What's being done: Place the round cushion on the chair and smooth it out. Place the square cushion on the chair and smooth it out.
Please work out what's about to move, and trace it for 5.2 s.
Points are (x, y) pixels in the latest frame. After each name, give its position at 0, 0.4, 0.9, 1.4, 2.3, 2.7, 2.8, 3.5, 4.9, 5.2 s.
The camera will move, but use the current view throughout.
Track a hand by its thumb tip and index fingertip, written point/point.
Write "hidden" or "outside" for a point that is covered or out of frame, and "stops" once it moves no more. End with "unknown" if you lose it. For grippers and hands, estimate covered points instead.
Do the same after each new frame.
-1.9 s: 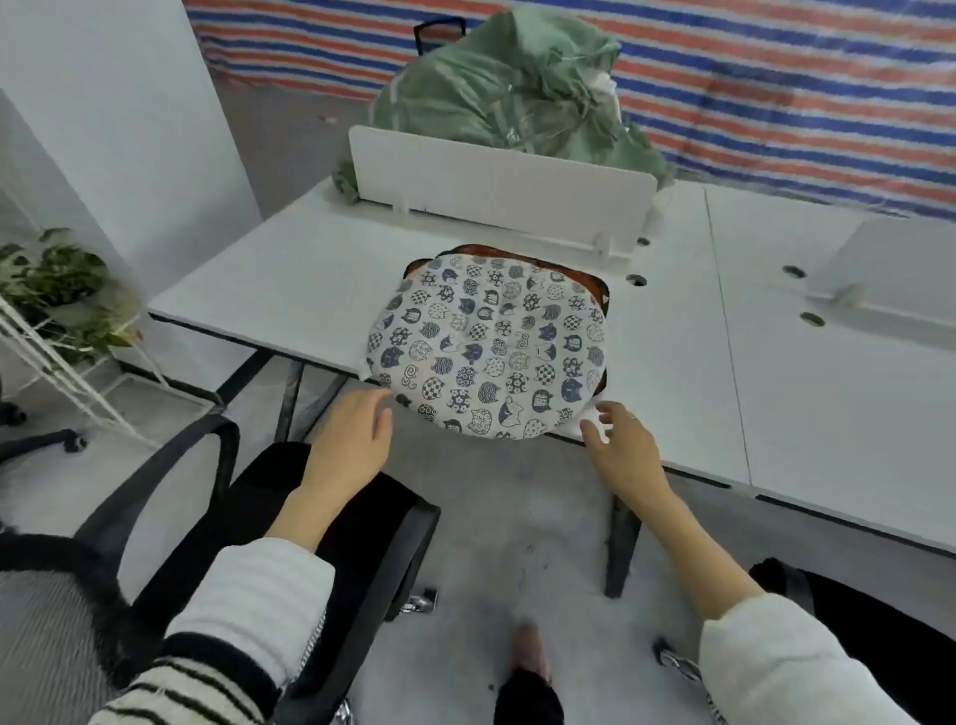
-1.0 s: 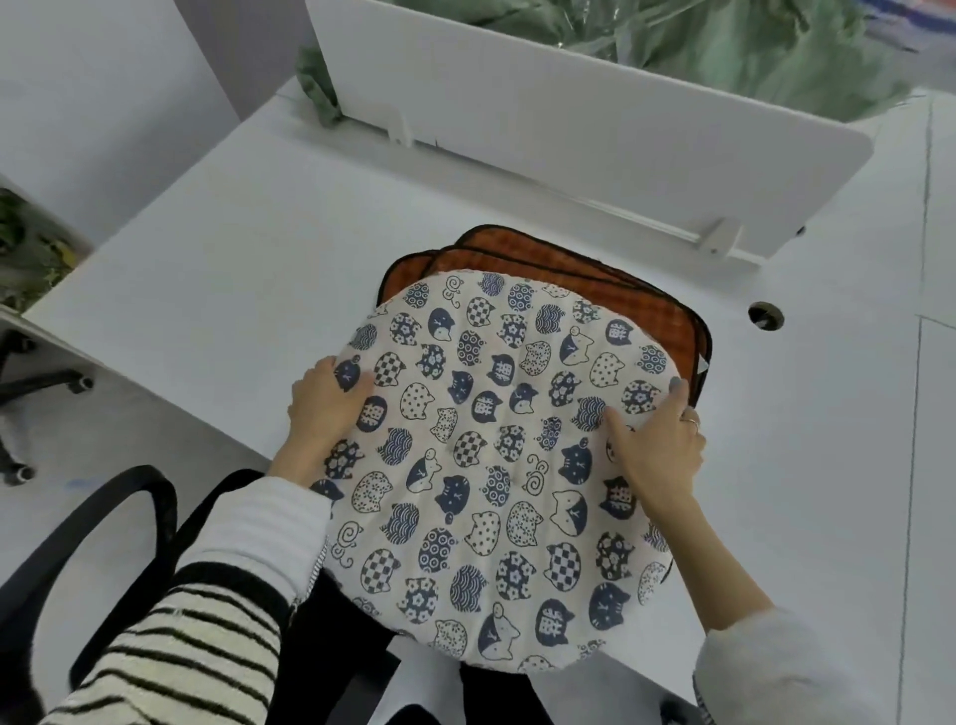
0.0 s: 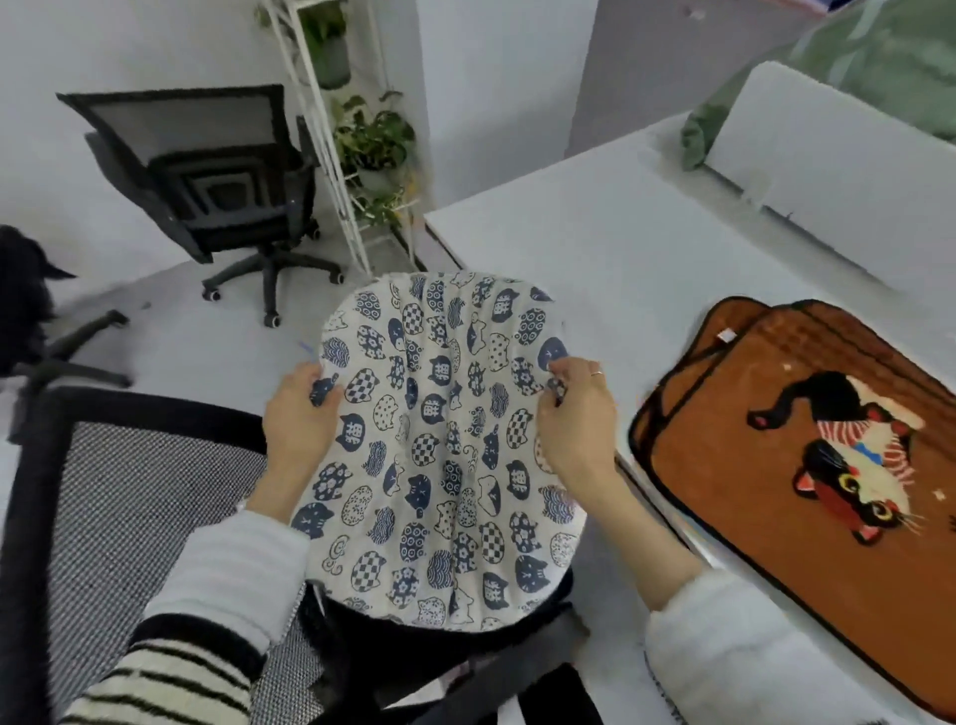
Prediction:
round white cat-patterned cushion: (444, 445) (435, 518) (429, 506) (425, 493) stops
left hand: (340, 383)/(326, 372) (372, 473)/(369, 461) (347, 475)/(336, 448) (433, 436)/(424, 414) (388, 486)/(361, 467) (429, 530)/(411, 506) (428, 530)/(409, 507) (401, 551)/(367, 539) (603, 485)/(610, 476) (719, 447)/(717, 429)
right hand: (557, 387)/(552, 363) (530, 490)/(525, 480) (528, 492)/(543, 486) (448, 458)/(451, 431) (467, 483)/(471, 451) (444, 530)/(438, 498) (442, 530)/(436, 499) (481, 523)/(488, 483) (732, 514)/(714, 496) (955, 577)/outside

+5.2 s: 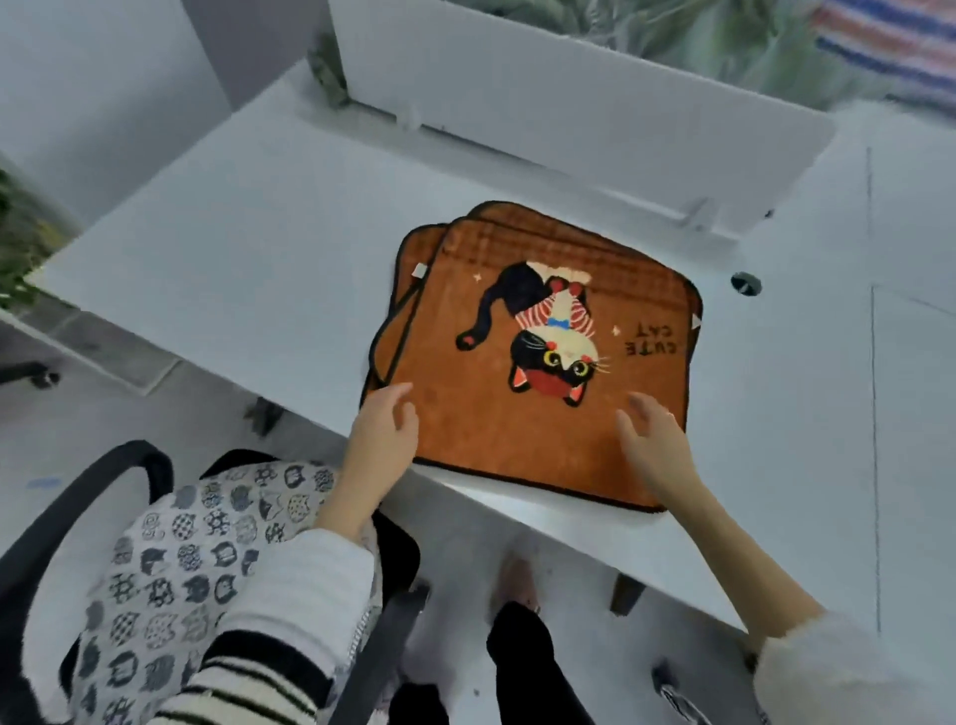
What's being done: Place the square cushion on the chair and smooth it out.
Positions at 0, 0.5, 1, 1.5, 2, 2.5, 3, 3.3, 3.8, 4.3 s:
square brown cat cushion: (541, 359) (554, 357) (593, 349) outside outside outside outside outside outside outside
left hand: (410, 400)/(413, 379) (433, 328)/(412, 321) (506, 274)/(504, 258) outside outside outside outside outside outside outside
right hand: (618, 407)/(627, 390) (675, 355)/(683, 353) (732, 332)/(711, 341) outside outside outside outside outside outside outside

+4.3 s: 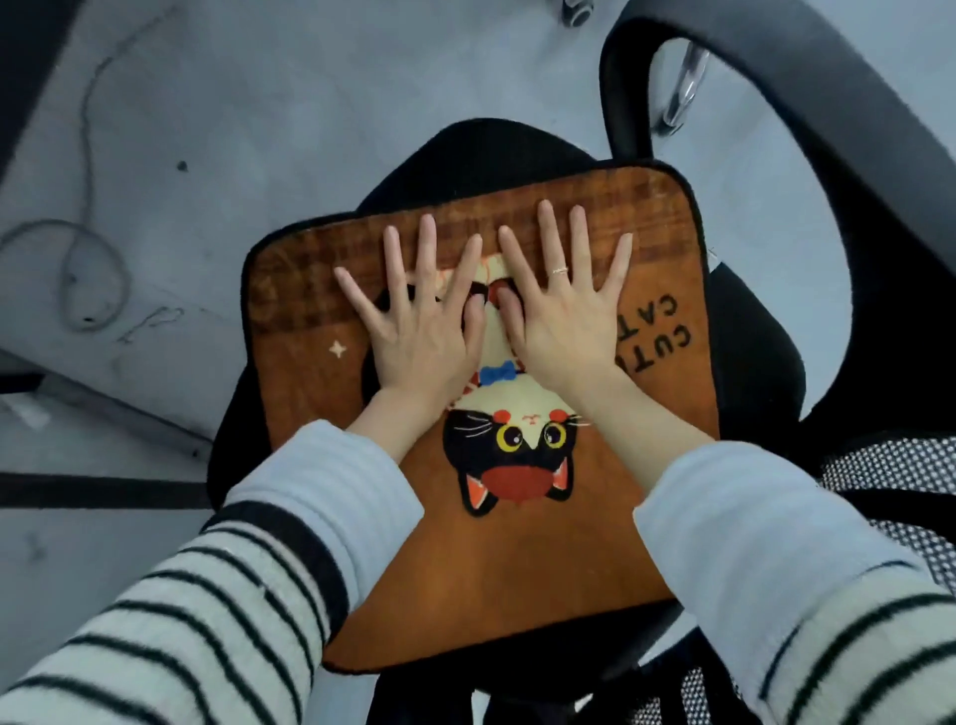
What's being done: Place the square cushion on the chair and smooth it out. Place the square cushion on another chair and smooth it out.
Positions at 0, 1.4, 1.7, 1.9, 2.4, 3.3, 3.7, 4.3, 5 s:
left hand: (472, 296)/(470, 239) (428, 510)/(374, 472) (437, 507)/(376, 470) (521, 612)/(511, 512) (486, 620)/(538, 533) unknown
right hand: (502, 288)/(511, 233) (606, 469)/(648, 421) (596, 467)/(640, 421) (612, 509)/(688, 464) (579, 556)/(631, 483) unknown

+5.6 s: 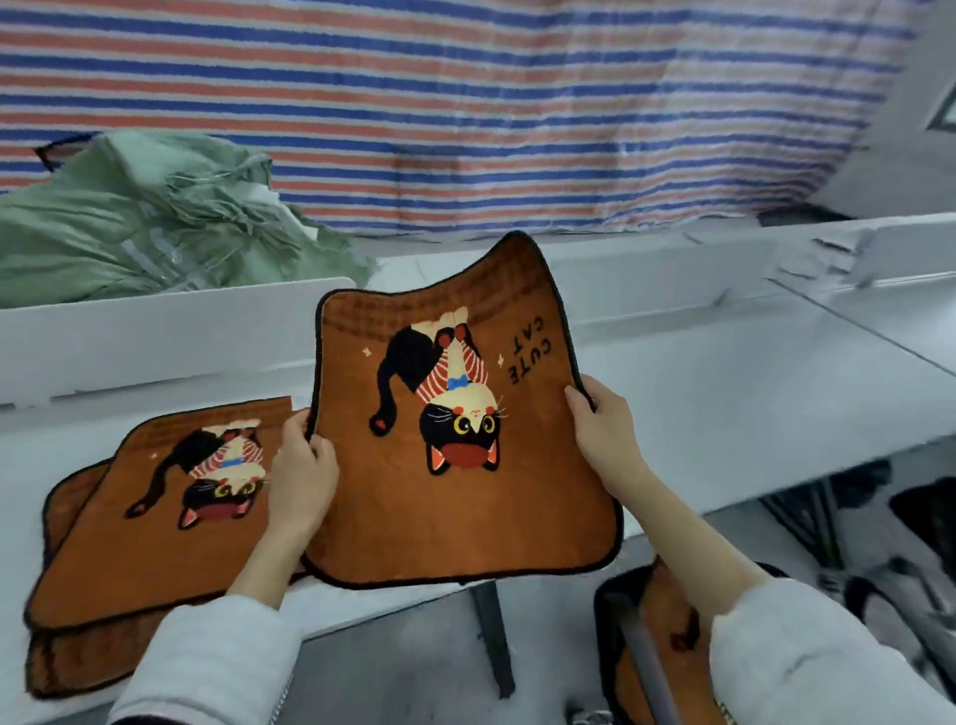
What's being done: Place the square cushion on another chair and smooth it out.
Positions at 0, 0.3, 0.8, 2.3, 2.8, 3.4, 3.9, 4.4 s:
square brown cat cushion: (460, 426) (794, 500) outside outside outside outside outside outside
left hand: (318, 430)/(312, 410) (632, 436)/(609, 425) outside outside outside outside outside outside
right hand: (573, 382)/(548, 377) outside outside outside outside outside outside outside

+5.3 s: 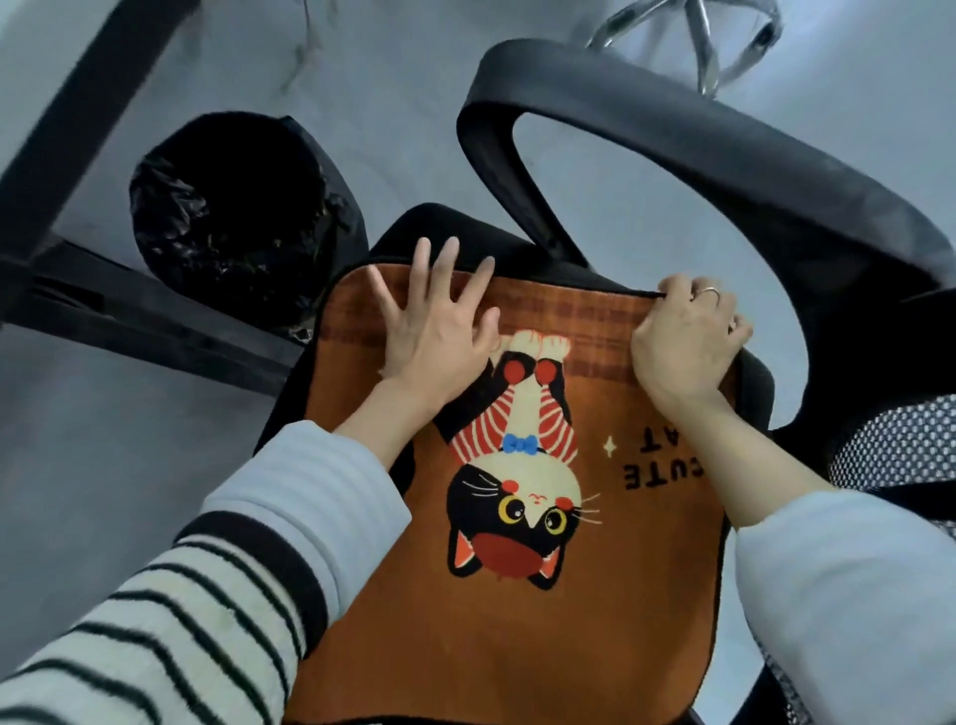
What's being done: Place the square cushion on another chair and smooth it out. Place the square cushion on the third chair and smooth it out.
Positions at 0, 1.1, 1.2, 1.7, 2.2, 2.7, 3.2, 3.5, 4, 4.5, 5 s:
square brown cat cushion: (515, 493) (509, 486) (504, 484) (497, 468) stops
left hand: (488, 306)/(483, 251) (328, 386)/(298, 333) (316, 387)/(291, 330) (406, 330)/(394, 270) (482, 429)/(483, 373) (402, 516)/(371, 453) (476, 611)/(379, 549) (442, 685)/(401, 614) unknown
right hand: (670, 305)/(672, 285) (588, 391)/(630, 343) (581, 386)/(622, 336) (600, 343)/(634, 296) (519, 438)/(533, 389) (576, 523)/(610, 473) (496, 668)/(570, 588) (518, 684)/(548, 618) unknown

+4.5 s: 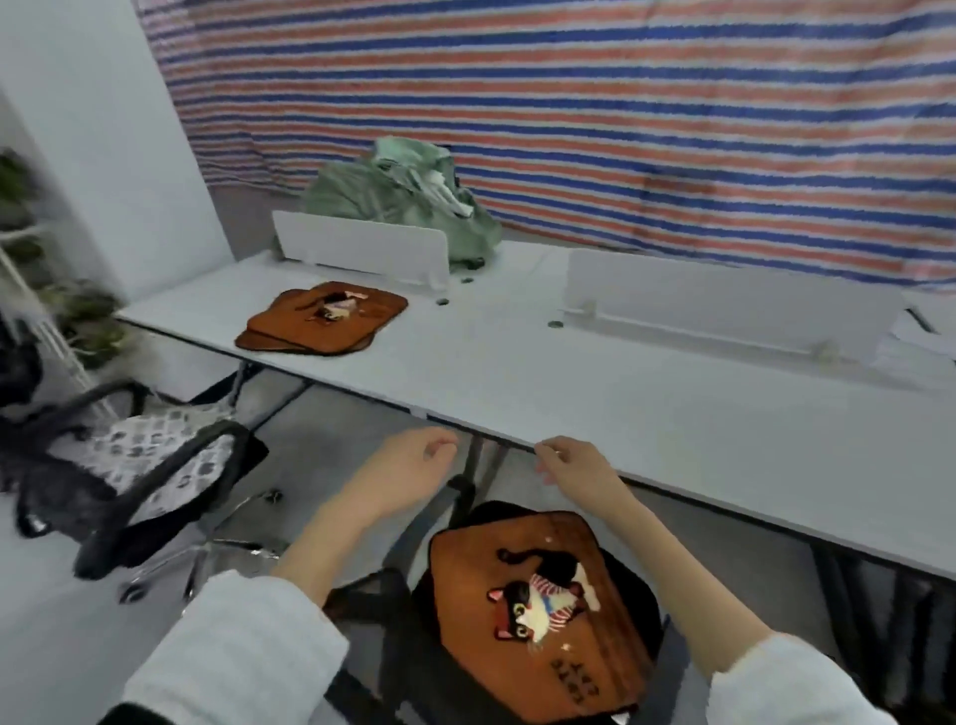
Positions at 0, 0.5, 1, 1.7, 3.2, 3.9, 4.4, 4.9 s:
square brown cat cushion: (329, 315) (329, 315) (329, 315) (329, 315) (318, 269) (401, 535) hidden hidden
left hand: (452, 439)/(462, 436) (186, 371)/(204, 368) (203, 330)/(215, 326) (258, 314)/(268, 313) (304, 204)/(309, 204) (509, 280)/(527, 280) unknown
right hand: (538, 445)/(536, 466) (285, 355)/(284, 367) (284, 324)/(286, 331) (323, 319)/(331, 328) (311, 193)/(327, 196) (616, 535)/(664, 584) unknown

